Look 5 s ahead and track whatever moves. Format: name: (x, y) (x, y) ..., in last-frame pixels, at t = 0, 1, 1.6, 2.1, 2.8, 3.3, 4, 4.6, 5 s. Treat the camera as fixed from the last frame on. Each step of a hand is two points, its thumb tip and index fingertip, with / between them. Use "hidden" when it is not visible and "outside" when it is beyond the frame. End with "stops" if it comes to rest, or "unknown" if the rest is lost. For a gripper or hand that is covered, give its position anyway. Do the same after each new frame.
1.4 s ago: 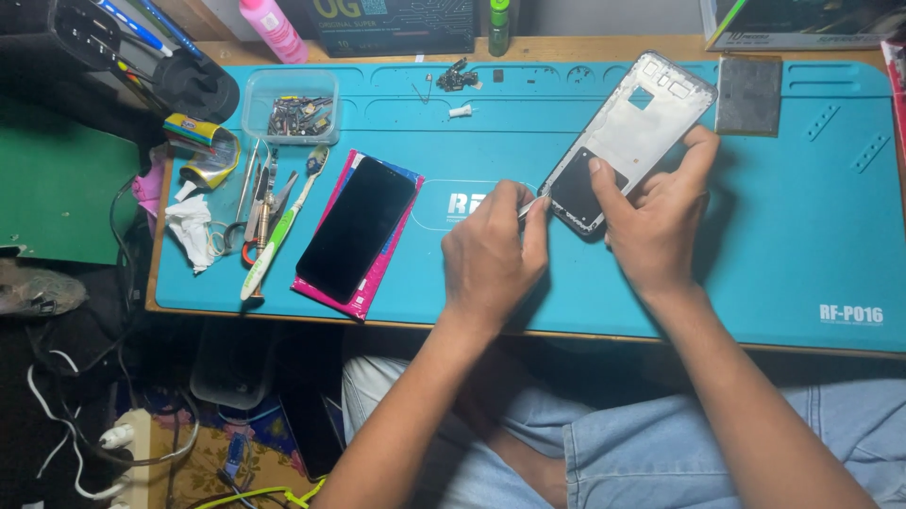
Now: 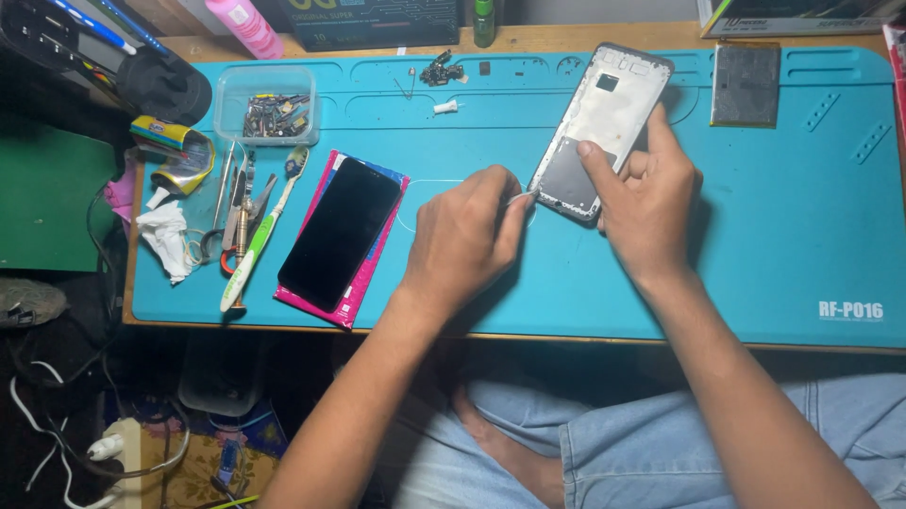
silver phone frame with black edges: (600, 131) (590, 128) (629, 116) (633, 127) (632, 126) (627, 126) (623, 124) (622, 131) (603, 140)
curved metal tweezers: (510, 202) (507, 204) (524, 198) (523, 190) (524, 176) (521, 184) (517, 184) (525, 217) (496, 216)
left hand: (525, 201)/(512, 198) (523, 205)/(507, 205) (549, 195)/(556, 186) (550, 204)/(558, 194) (550, 192)/(561, 198) (550, 195)/(555, 195) (538, 203)/(555, 198) (558, 211)/(546, 207) (522, 212)/(501, 229)
right hand: (580, 141)/(646, 94) (582, 138)/(611, 78) (620, 139)/(653, 116) (616, 143)/(645, 128) (617, 141)/(648, 131) (613, 140)/(647, 132) (610, 141)/(645, 129) (617, 144)/(643, 128) (599, 156)/(623, 133)

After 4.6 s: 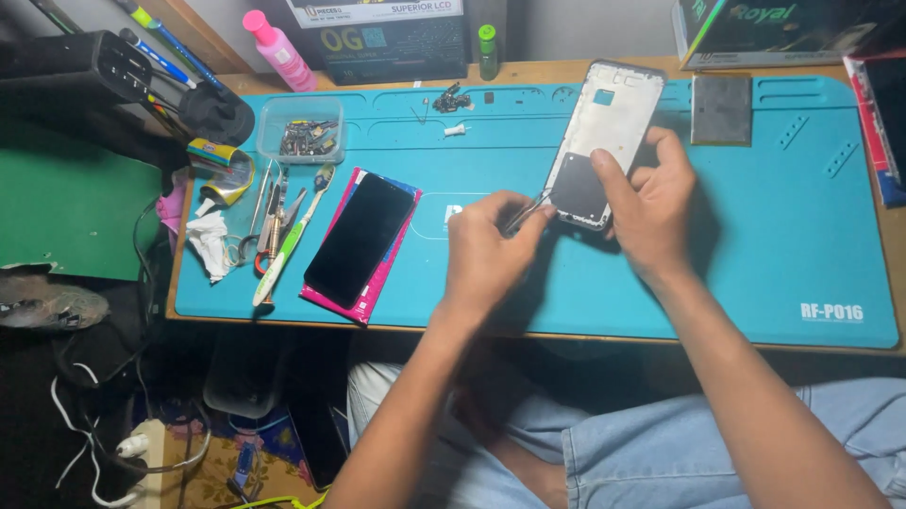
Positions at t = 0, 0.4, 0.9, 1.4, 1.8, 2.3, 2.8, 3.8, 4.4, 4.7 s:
silver phone frame with black edges: (602, 144) (586, 152) (579, 156) (578, 154) (580, 156) (578, 154) (578, 155) (577, 158) (576, 196) (583, 214)
curved metal tweezers: (518, 219) (492, 217) (506, 234) (506, 233) (505, 229) (501, 236) (502, 233) (506, 225) (508, 270) (515, 275)
left hand: (547, 213)/(537, 211) (515, 214)/(497, 229) (516, 232)/(513, 231) (518, 228)/(515, 227) (523, 222)/(516, 225) (516, 230)/(513, 234) (517, 228)/(514, 232) (523, 214)/(519, 225) (526, 264)/(516, 275) (531, 270)/(523, 277)
right hand: (597, 155)/(621, 142) (582, 165)/(604, 147) (575, 164)/(603, 126) (576, 164)/(604, 121) (576, 164)/(604, 121) (576, 163)/(605, 120) (575, 162)/(604, 119) (575, 160)/(606, 118) (576, 201)/(609, 166) (584, 219)/(628, 168)

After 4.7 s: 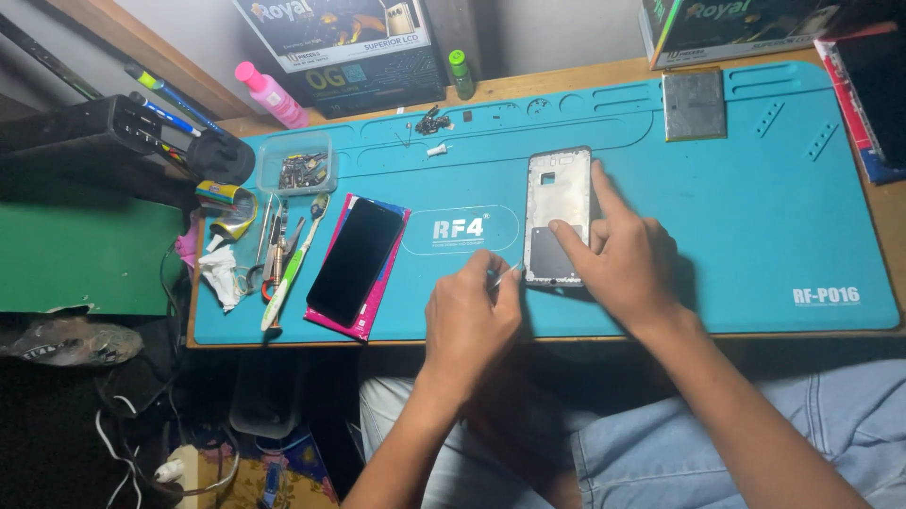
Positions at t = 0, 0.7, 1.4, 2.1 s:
left hand: (511, 276)/(506, 283) (514, 269)/(510, 272) (518, 198)/(513, 214) (507, 212)/(505, 226)

